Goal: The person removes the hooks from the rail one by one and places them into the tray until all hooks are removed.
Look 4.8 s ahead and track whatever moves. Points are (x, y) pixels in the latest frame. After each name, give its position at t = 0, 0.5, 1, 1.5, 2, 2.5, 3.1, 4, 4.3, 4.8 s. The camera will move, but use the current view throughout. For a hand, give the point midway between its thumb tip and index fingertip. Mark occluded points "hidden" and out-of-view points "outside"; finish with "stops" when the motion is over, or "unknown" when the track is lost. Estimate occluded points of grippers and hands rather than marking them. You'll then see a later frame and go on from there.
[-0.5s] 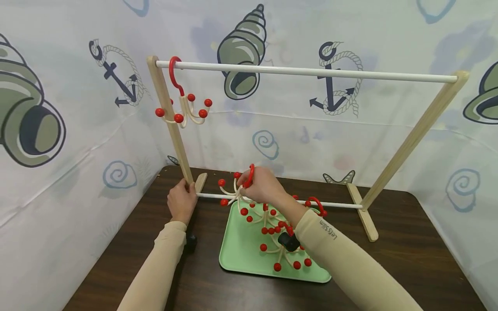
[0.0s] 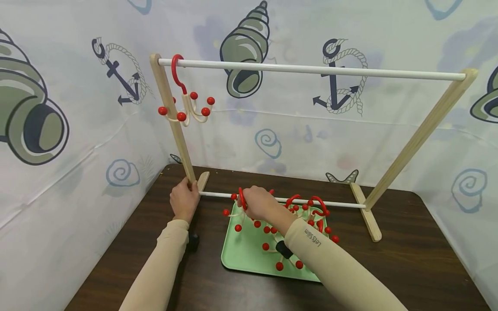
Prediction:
red and cream multi-prong hook: (187, 100) (187, 100) (187, 100) (187, 100) (187, 100) (187, 100) (193, 102) (225, 102) (237, 142) (243, 229)
right hand: (238, 208) (242, 214) (246, 208) (249, 196) (219, 132) (178, 95) (184, 100) (219, 102) (231, 143) (236, 229)

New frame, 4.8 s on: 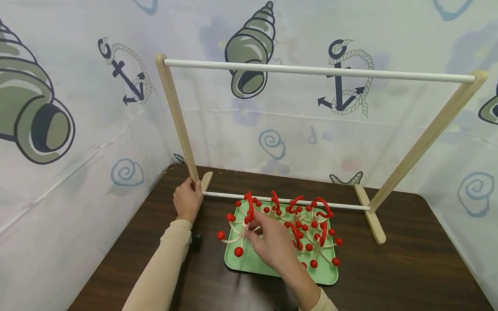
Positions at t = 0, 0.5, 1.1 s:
red and cream multi-prong hook: (247, 230) (255, 244) (256, 245)
right hand: (240, 230) (249, 244) (248, 241)

